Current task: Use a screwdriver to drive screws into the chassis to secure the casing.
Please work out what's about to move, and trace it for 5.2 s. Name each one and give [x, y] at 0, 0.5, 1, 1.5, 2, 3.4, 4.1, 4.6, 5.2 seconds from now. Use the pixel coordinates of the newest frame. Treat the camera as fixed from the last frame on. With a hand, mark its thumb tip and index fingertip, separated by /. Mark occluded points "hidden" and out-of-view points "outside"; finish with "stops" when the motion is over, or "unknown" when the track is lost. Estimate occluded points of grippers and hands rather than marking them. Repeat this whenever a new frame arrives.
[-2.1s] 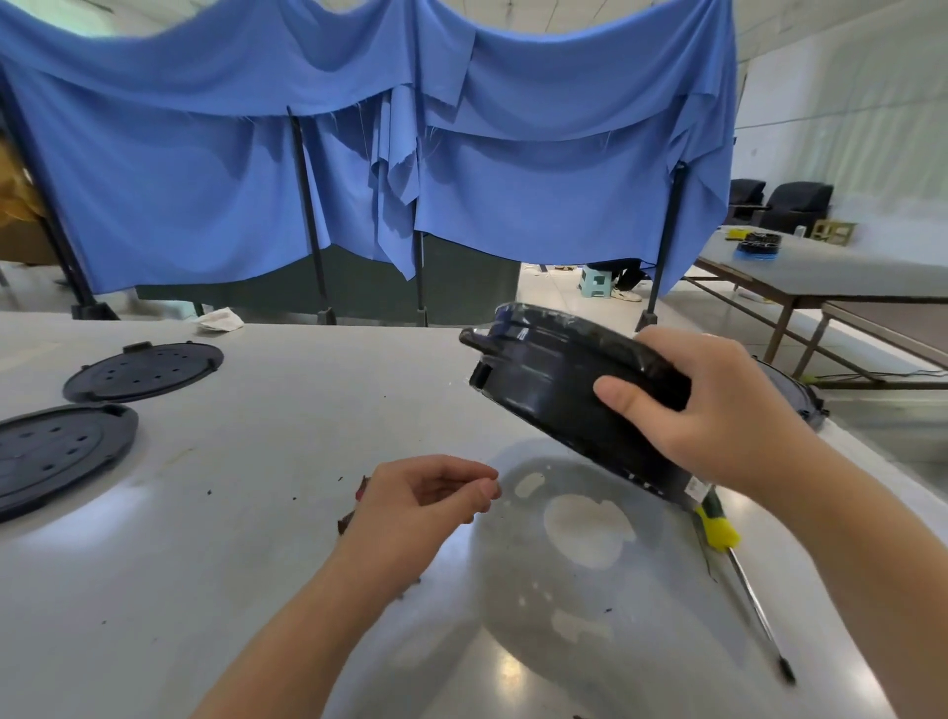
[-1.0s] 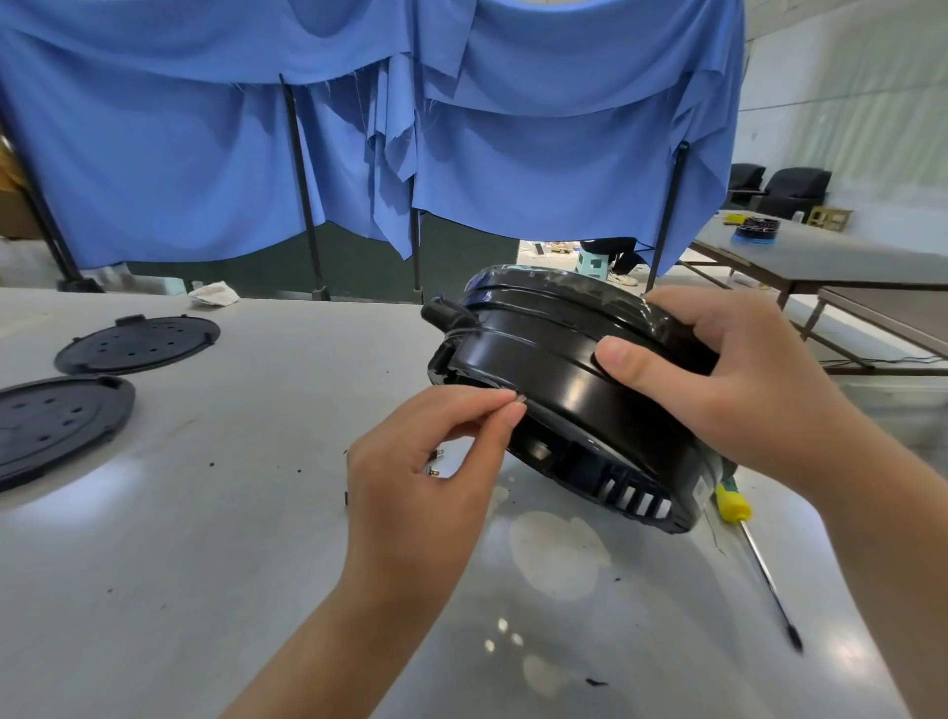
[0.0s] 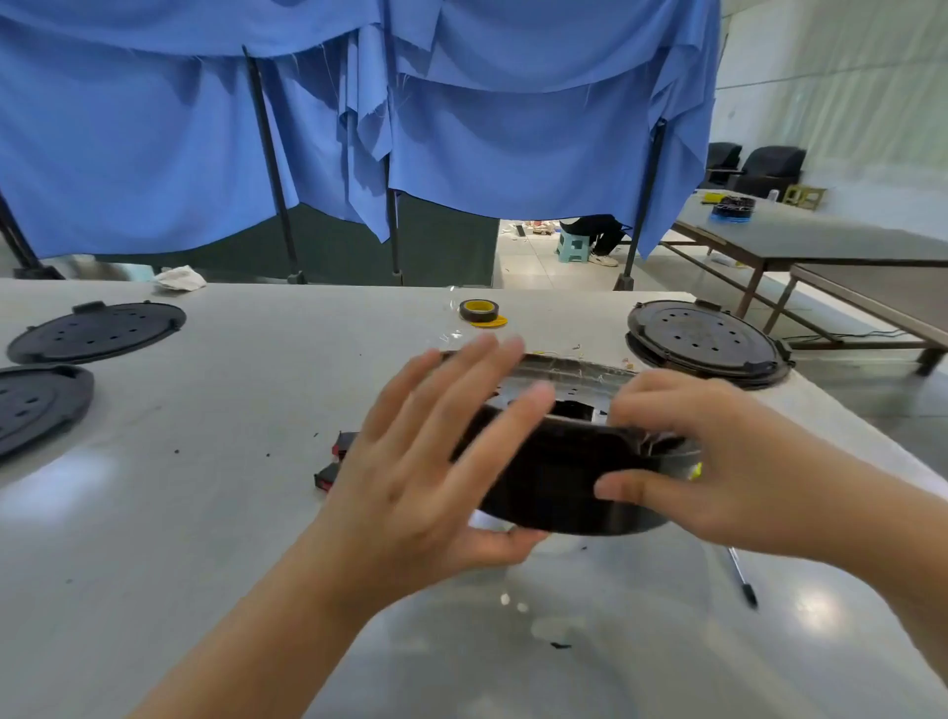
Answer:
round black casing with metal plate: [560, 442] [563, 461] stops
green and yellow screwdriver: [736, 563] [736, 563] [736, 563] [736, 563] [736, 563] [736, 563] [736, 563] [736, 563] [712, 532]
long silver screw: hidden [373, 531] [373, 531] [383, 530] [393, 530] [558, 501] [567, 516] [573, 527] [566, 529]
left hand: [557, 489]/[534, 373] [538, 548]/[587, 512] [525, 562]/[553, 535] [503, 493]/[494, 478] [393, 517]/[387, 514] [573, 498]/[560, 500] [584, 536]/[570, 534] [566, 527]/[569, 541] [555, 541]/[559, 544]
right hand: [605, 497]/[607, 476] [590, 561]/[607, 563] [592, 555]/[605, 555] [586, 558]/[594, 553] [592, 562]/[606, 547] [592, 549]/[605, 543] [591, 557]/[605, 548] [721, 413]/[713, 412] [684, 440]/[682, 434]

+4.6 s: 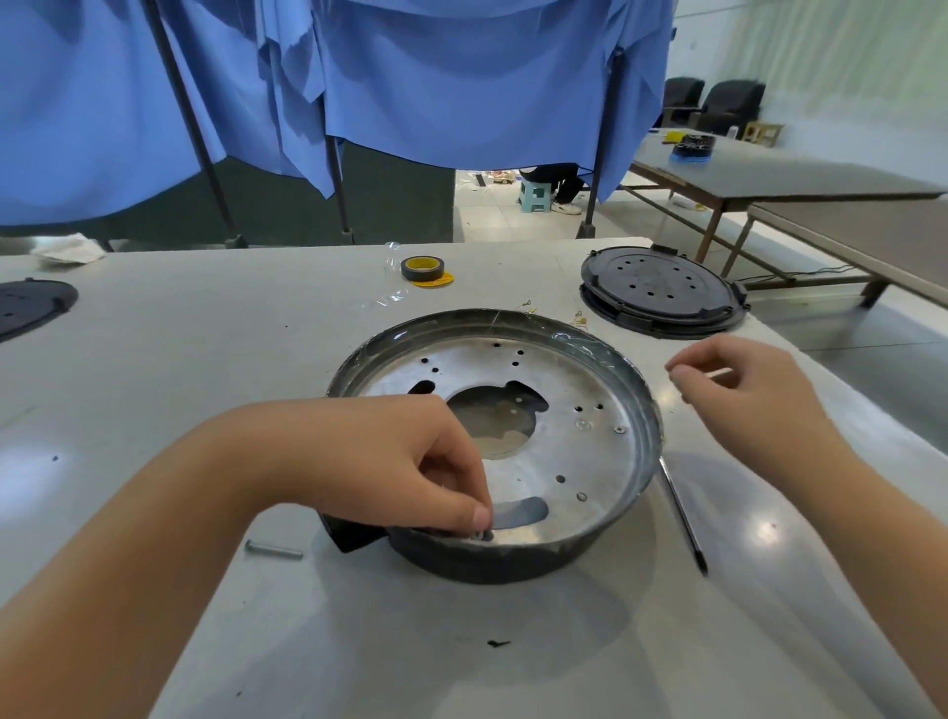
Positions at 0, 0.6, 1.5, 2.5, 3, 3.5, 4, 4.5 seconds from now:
green and yellow screwdriver: [678, 507] [665, 497] [526, 302] [459, 350] [455, 341] [466, 345] [483, 367] [469, 360]
long silver screw: [487, 534] [480, 536] [469, 539] [466, 530] hidden hidden hidden hidden
left hand: [496, 517]/[502, 532] [486, 533]/[489, 538] [482, 531]/[484, 532] [480, 531]/[479, 522] [485, 509]/[497, 466] [495, 484]/[507, 467] [497, 497]/[524, 459] [497, 470]/[511, 452]
right hand: [672, 369]/[663, 369] [636, 399]/[634, 392] [545, 236]/[530, 221] [478, 303]/[462, 249] [444, 358]/[472, 219] [468, 340]/[435, 253] [439, 392]/[478, 336] [510, 343]/[449, 250]

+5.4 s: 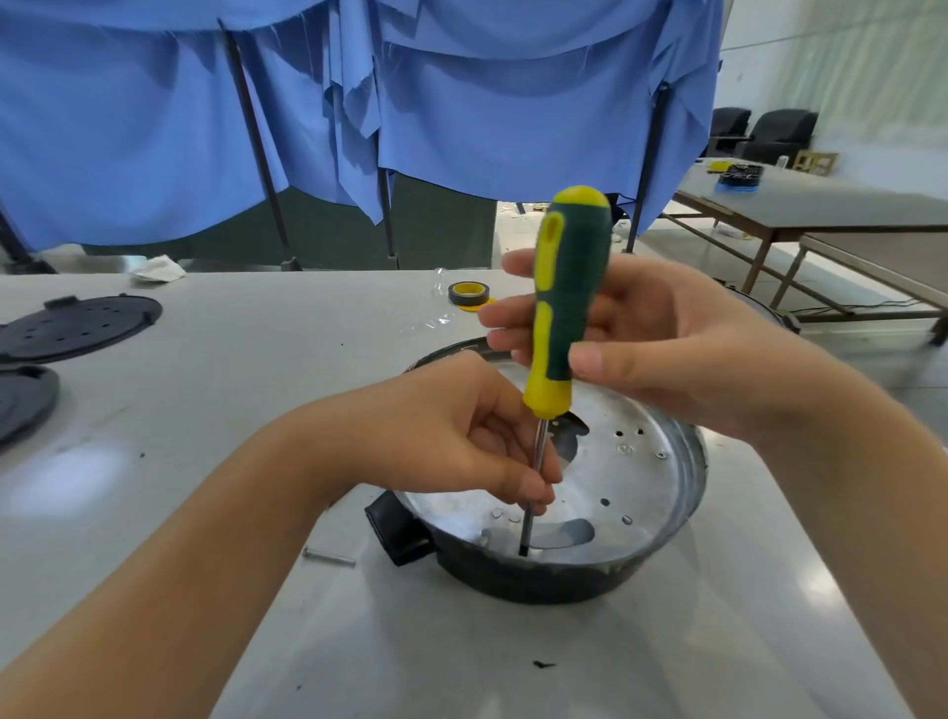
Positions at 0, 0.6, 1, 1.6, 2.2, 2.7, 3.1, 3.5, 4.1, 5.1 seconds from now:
green and yellow screwdriver: [550, 385] [547, 387] [544, 385] [559, 391] [560, 390] [557, 388] [552, 390] [535, 385] [551, 385] [552, 406]
left hand: [536, 494]/[552, 482] [561, 507]/[543, 488] [547, 497]/[571, 488] [566, 510]/[560, 474] [553, 518]/[557, 487] [533, 500]/[572, 483] [553, 521]/[551, 504] [540, 502]/[572, 485] [511, 472]/[541, 443] [471, 437]/[504, 426]
right hand: [568, 371]/[502, 285] [479, 405]/[534, 316] [574, 378]/[499, 295] [472, 373]/[538, 326] [506, 410]/[536, 340] [570, 384]/[508, 295] [481, 403]/[529, 315] [546, 373]/[503, 285] [572, 312]/[545, 163] [514, 245]/[531, 283]

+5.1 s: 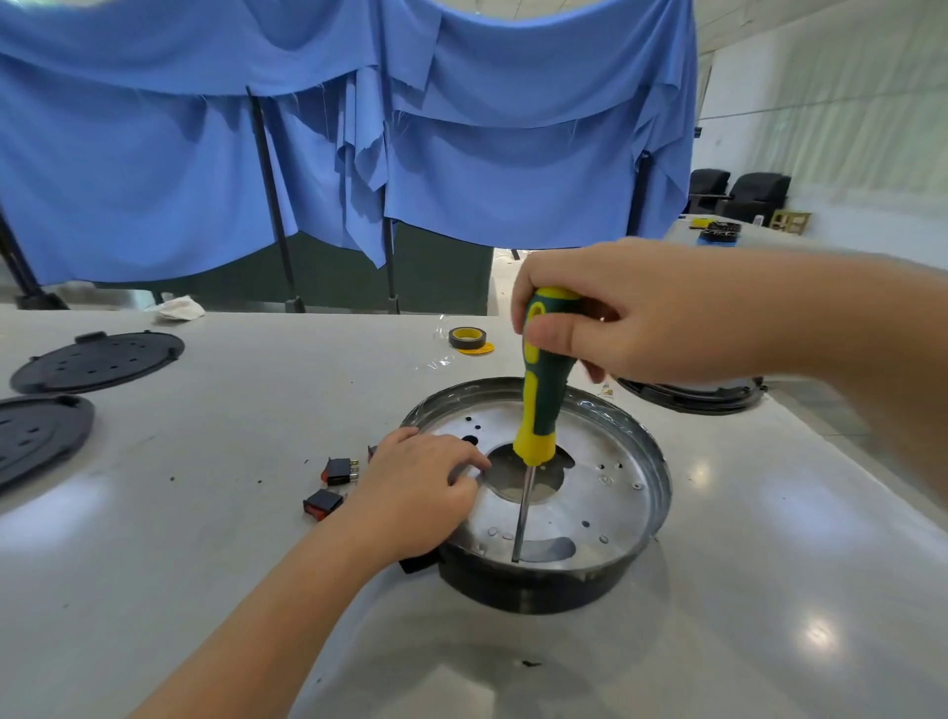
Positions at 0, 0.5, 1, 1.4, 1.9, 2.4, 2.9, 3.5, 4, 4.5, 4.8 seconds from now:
round black casing with metal plate: [533, 489] [533, 490] [532, 489] [531, 489] [537, 489] [540, 485] [543, 486] [548, 487] [542, 482] [531, 468] [519, 466]
green and yellow screwdriver: [536, 434] [538, 435] [530, 425] [523, 420] [473, 392] [540, 392] [669, 422] [648, 405] [696, 485] [681, 494] [681, 494]
left hand: [470, 466]/[498, 458] [466, 464]/[498, 455] [468, 464]/[496, 454] [466, 461]/[497, 451] [484, 450]/[491, 443] [441, 460]/[467, 446] [436, 448]/[463, 447] [482, 481]/[477, 432] [474, 570]/[470, 479] [529, 561]/[450, 522] [551, 549]/[461, 523]
right hand: [509, 319]/[521, 344] [523, 308]/[508, 327] [501, 309]/[509, 317] [480, 314]/[498, 300] [425, 403]/[393, 303] [561, 453]/[489, 394] [649, 438]/[644, 394] [597, 392]/[595, 362] [631, 426]/[641, 416] [653, 411]/[643, 387] [537, 478]/[553, 509]

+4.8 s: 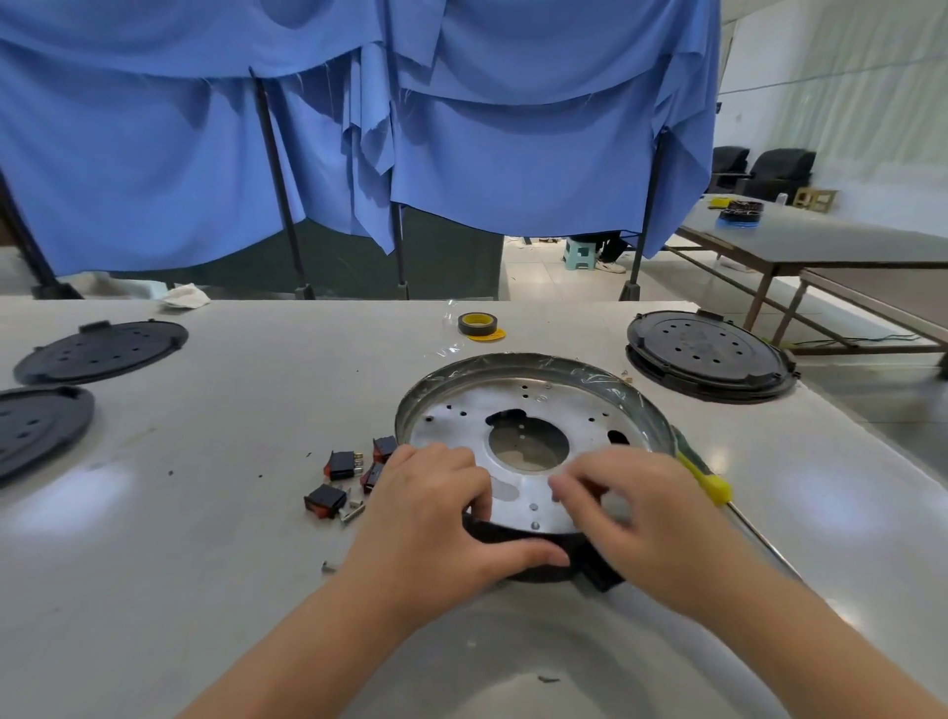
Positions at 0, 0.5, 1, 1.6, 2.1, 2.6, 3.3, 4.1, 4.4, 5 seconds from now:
round black casing with metal plate: [535, 464] [556, 462] [555, 464] [557, 463] [554, 464] [556, 460] [535, 381] [532, 384] [542, 381] [538, 434]
long silver screw: [353, 513] [353, 513] [353, 513] [353, 513] [353, 513] [404, 500] [472, 483] hidden hidden hidden
left hand: [571, 555]/[471, 525] [490, 500]/[468, 456] [383, 489]/[393, 483] [358, 506]/[372, 502] [384, 469]/[384, 476] [456, 559]/[470, 559] [513, 473]/[518, 459] [484, 438]/[479, 440] [493, 427]/[485, 432] [538, 471]/[496, 379]
right hand: [555, 477]/[572, 509] [598, 463]/[650, 515] [602, 465]/[642, 516] [600, 453]/[633, 510] [597, 478]/[623, 519] [581, 562]/[608, 545] [553, 361]/[558, 360] [560, 368]/[562, 370] [577, 362]/[575, 366] [582, 433]/[585, 435]

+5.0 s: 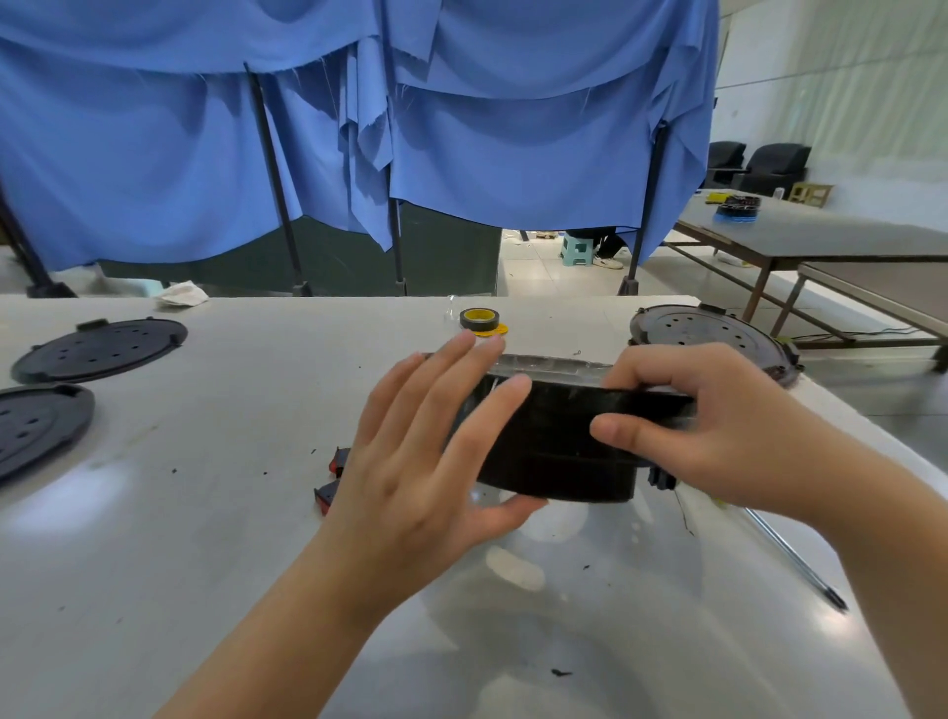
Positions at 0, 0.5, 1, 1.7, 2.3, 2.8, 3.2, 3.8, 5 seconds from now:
round black casing with metal plate: [551, 427] [560, 442] [572, 414] [562, 377] [559, 378] [555, 382] [559, 383] [576, 376] [573, 397]
left hand: [550, 465]/[509, 371] [562, 485]/[553, 426] [556, 465]/[515, 412] [545, 442]/[545, 434] [547, 436]/[543, 447] [533, 443]/[535, 458] [537, 440]/[531, 455] [550, 453]/[556, 431] [528, 458]/[544, 460]
right hand: [596, 426]/[599, 427] [603, 472]/[609, 470] [621, 415]/[632, 420] [641, 392]/[628, 393] [634, 389]/[626, 392] [633, 395]/[626, 395] [639, 395]/[628, 386] [654, 372]/[649, 377] [609, 425]/[614, 421]

